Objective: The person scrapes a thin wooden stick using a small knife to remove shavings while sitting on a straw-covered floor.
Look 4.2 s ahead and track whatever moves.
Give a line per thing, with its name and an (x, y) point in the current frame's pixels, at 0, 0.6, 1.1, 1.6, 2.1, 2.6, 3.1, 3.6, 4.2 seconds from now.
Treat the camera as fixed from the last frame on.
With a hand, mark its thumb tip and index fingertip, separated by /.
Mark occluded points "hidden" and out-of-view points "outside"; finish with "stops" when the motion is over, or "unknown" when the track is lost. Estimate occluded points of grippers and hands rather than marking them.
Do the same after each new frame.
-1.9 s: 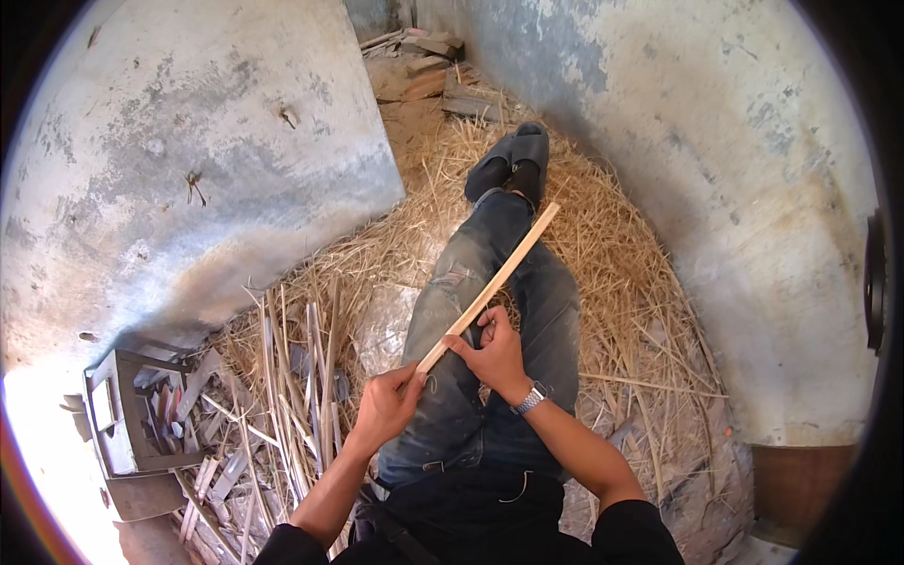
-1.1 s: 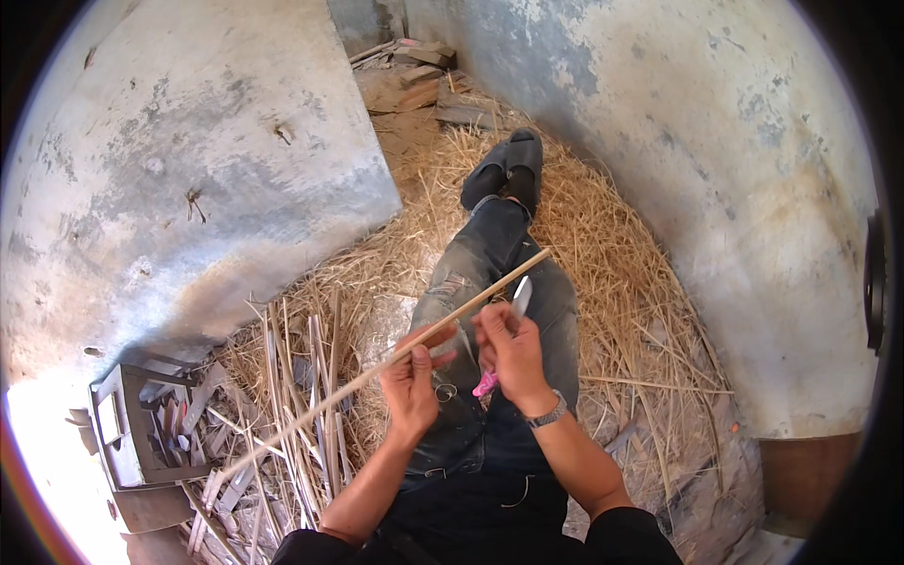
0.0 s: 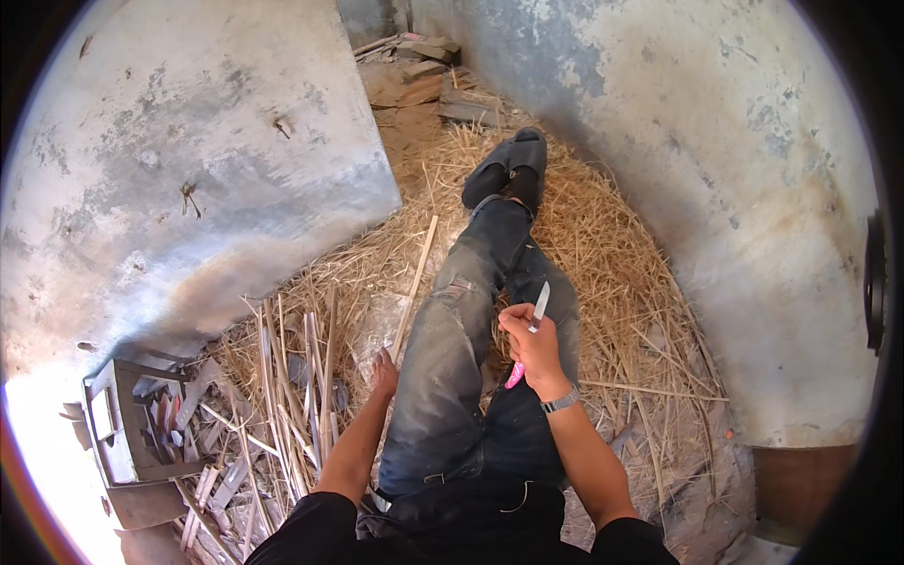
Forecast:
thin flat wooden stick: (415, 287) (360, 265) (474, 203) (520, 222) (505, 272) (475, 285) (469, 307) (453, 314) (490, 301)
small knife with pink handle: (530, 335) (516, 336) (446, 325) (490, 308) (512, 305) (479, 315) (459, 372) (488, 337) (538, 382)
left hand: (403, 365)/(381, 347) (340, 348)/(337, 350) (378, 357)/(386, 352) (321, 366)/(312, 345) (384, 398)/(382, 387) (411, 393)/(405, 370) (405, 396)/(407, 372) (395, 405)/(393, 384) (415, 416)/(413, 397)
right hand: (504, 316)/(506, 316) (490, 318)/(492, 319) (402, 328)/(407, 311) (445, 304)/(444, 298) (491, 275)/(484, 270) (465, 311)/(452, 318) (431, 362)/(449, 365) (465, 322)/(481, 327) (548, 358)/(524, 356)

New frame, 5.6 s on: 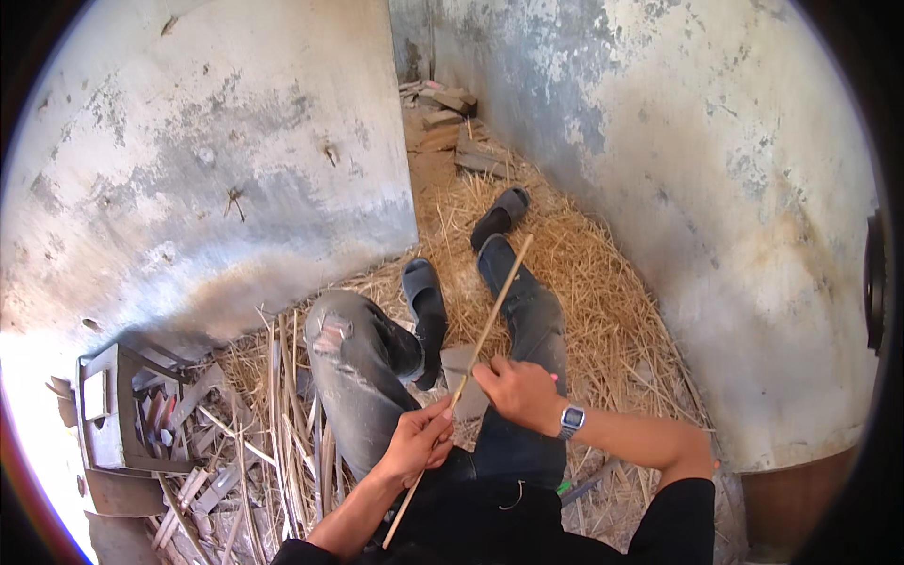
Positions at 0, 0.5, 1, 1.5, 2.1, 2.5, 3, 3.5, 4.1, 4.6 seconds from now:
thin flat wooden stick: (460, 390) (456, 388) (442, 410) (469, 338) (486, 238) (540, 225) (517, 220) (496, 226) (511, 237) (488, 233)
small knife with pink handle: (497, 374) (536, 329) (561, 295) (516, 298) (589, 173) (590, 188) (542, 227) (527, 242) (582, 180) (518, 225)
left hand: (449, 413)/(462, 395) (441, 411)/(458, 397) (425, 432)/(441, 417) (450, 408)/(452, 372) (457, 325)/(467, 284) (525, 250)/(532, 232) (512, 233)/(519, 215) (480, 240)/(493, 223) (491, 250)/(508, 245) (482, 246)/(487, 236)
right hand: (490, 380)/(487, 375) (513, 332)/(512, 327) (545, 288)/(547, 286) (487, 310)/(492, 307) (555, 162)/(552, 176) (573, 179)/(562, 187) (532, 226)/(549, 239) (522, 235)/(536, 246) (562, 167)/(556, 188) (513, 215)/(532, 232)

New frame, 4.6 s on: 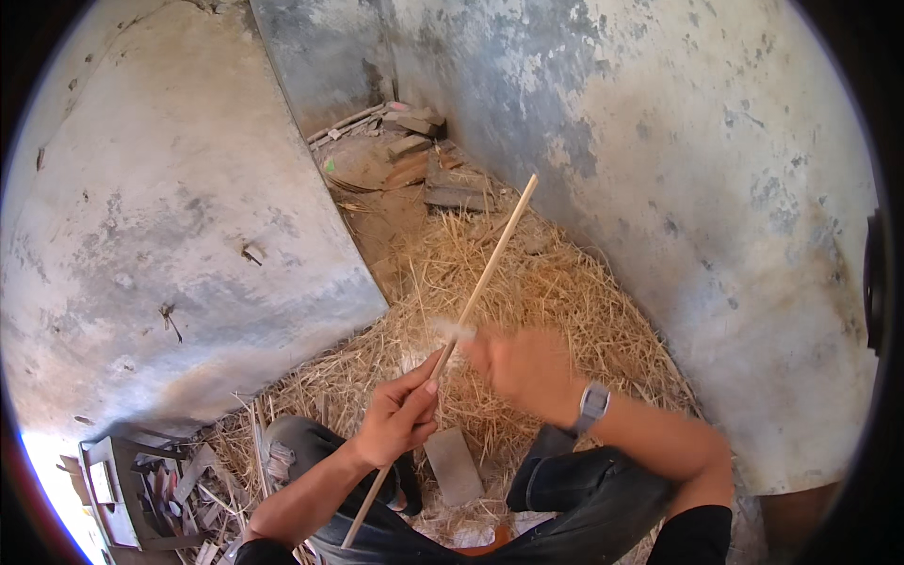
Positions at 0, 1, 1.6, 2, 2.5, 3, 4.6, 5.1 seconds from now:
thin flat wooden stick: (444, 357) (440, 373) (423, 397) (437, 399) (432, 396) (437, 386) (430, 361) (438, 366)
small knife with pink handle: (483, 343) (478, 369) (552, 256) (587, 231) (578, 244) (548, 246) (441, 374) (532, 256)
left hand: (434, 384)/(445, 354) (418, 409)/(431, 371) (420, 406)/(432, 371) (417, 426)/(432, 385) (421, 421)/(438, 384) (426, 419)/(436, 381) (417, 396)/(431, 358) (429, 412)/(438, 365)
right hand: (474, 337)/(504, 345) (469, 360)/(493, 356) (545, 253)/(560, 271) (576, 230)/(582, 254) (581, 223)/(575, 252) (546, 247)/(552, 268) (439, 373)/(443, 365) (534, 243)/(541, 271)

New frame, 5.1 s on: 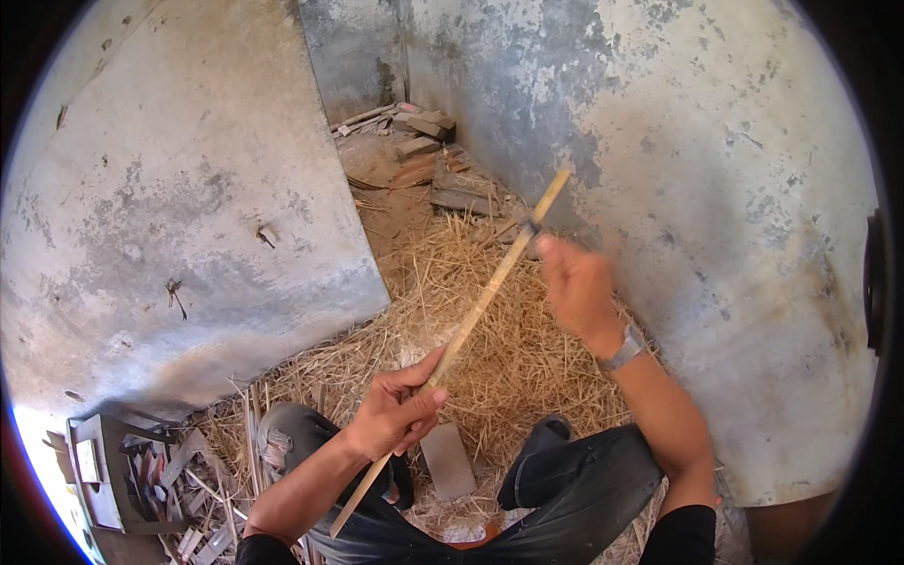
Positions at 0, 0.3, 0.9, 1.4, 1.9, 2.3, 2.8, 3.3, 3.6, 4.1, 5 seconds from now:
thin flat wooden stick: (452, 350) (463, 359) (463, 340) (451, 346) (449, 341) (446, 335) (460, 346) (471, 351) (459, 344) (455, 344) (462, 351)
small knife with pink handle: (545, 251) (566, 244) (543, 270) (525, 273) (468, 350) (479, 321) (523, 301) (548, 283) (494, 335) (498, 308) (536, 301)
left hand: (442, 394)/(451, 350) (454, 400)/(464, 353) (449, 391)/(458, 339) (440, 394)/(446, 343) (445, 382)/(449, 333) (438, 380)/(445, 329) (436, 367)/(467, 344) (452, 376)/(479, 354) (449, 375)/(465, 341) (449, 379)/(459, 335) (459, 381)/(476, 348)
right hand: (549, 239)/(552, 267) (559, 236)/(556, 258) (539, 266)/(537, 281) (511, 281)/(516, 297) (471, 337)/(468, 332) (468, 339)/(467, 342) (487, 296)/(491, 297) (530, 272)/(527, 291) (490, 324)/(499, 336) (487, 316)/(498, 333) (506, 289)/(507, 301)

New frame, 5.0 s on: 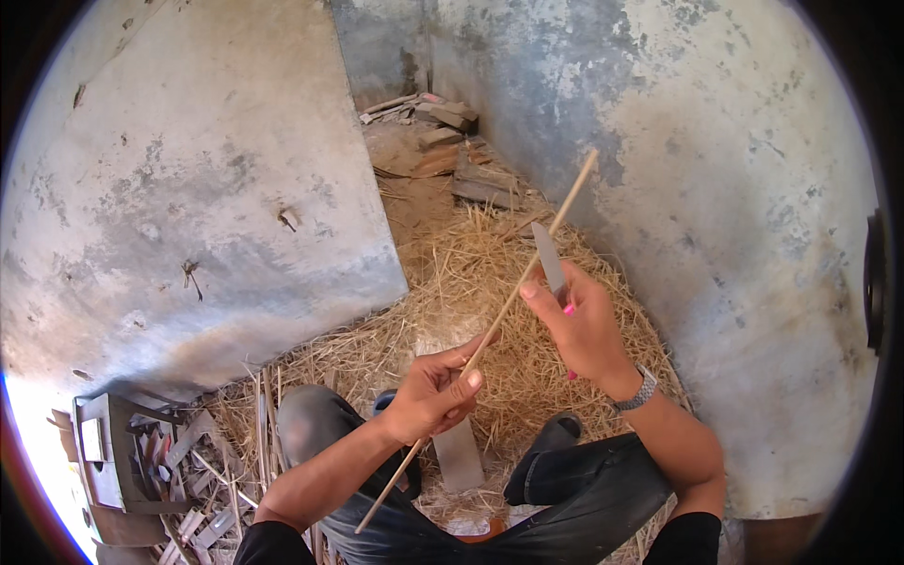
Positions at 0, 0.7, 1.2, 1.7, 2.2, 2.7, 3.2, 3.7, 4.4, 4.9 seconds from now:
thin flat wooden stick: (484, 342) (509, 332) (513, 328) (516, 330) (498, 353) (457, 372) (441, 361) (477, 375) (459, 374) (459, 397)
small knife with pink handle: (561, 295) (573, 294) (573, 293) (598, 281) (557, 302) (511, 337) (486, 338) (638, 229) (517, 329) (539, 302)
left hand: (481, 372)/(498, 340) (436, 333)/(465, 339) (476, 366)/(478, 349) (374, 308)/(381, 315) (485, 364)/(504, 336) (462, 369)/(485, 328) (437, 389)/(477, 328) (467, 378)/(503, 368) (471, 373)/(487, 336) (471, 392)/(482, 350)
right hand: (533, 282)/(532, 294) (539, 285)/(542, 300) (541, 281)/(544, 295) (573, 260)/(579, 278) (530, 296)/(534, 312) (502, 340)/(513, 349) (475, 337)/(495, 333) (628, 223)/(612, 252) (503, 329)/(531, 337) (523, 303)/(535, 312)

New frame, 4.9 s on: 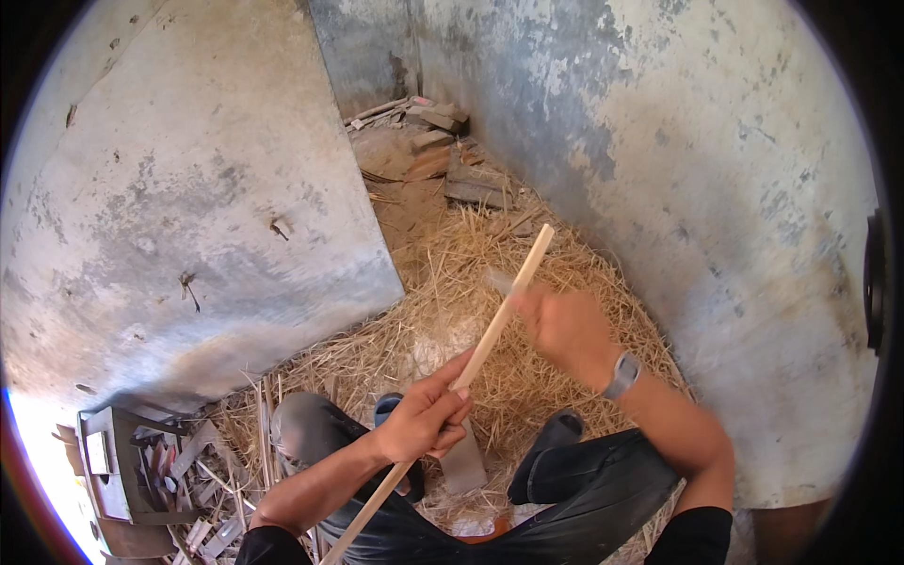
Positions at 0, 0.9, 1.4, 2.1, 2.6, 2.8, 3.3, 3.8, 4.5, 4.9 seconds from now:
thin flat wooden stick: (452, 397) (479, 384) (463, 382) (444, 400) (455, 396) (466, 387) (466, 391) (463, 391) (454, 384) (460, 383)
small knife with pink handle: (530, 299) (604, 259) (514, 338) (520, 299) (532, 303) (586, 234) (582, 247) (557, 277) (528, 309) (539, 269)
left hand: (464, 391)/(474, 349) (479, 396)/(498, 354) (473, 380)/(483, 337) (462, 395)/(473, 351) (468, 395)/(480, 353) (471, 389)/(487, 351) (476, 386)/(499, 358) (475, 389)/(496, 359) (470, 384)/(490, 349) (470, 379)/(489, 344)
right hand: (513, 301)/(526, 310) (559, 267)/(565, 256) (501, 334)/(533, 344) (509, 296)/(531, 306) (533, 282)/(550, 299) (574, 243)/(584, 264) (566, 257)/(562, 269) (560, 266)/(570, 302) (541, 282)/(548, 313) (525, 288)/(523, 305)

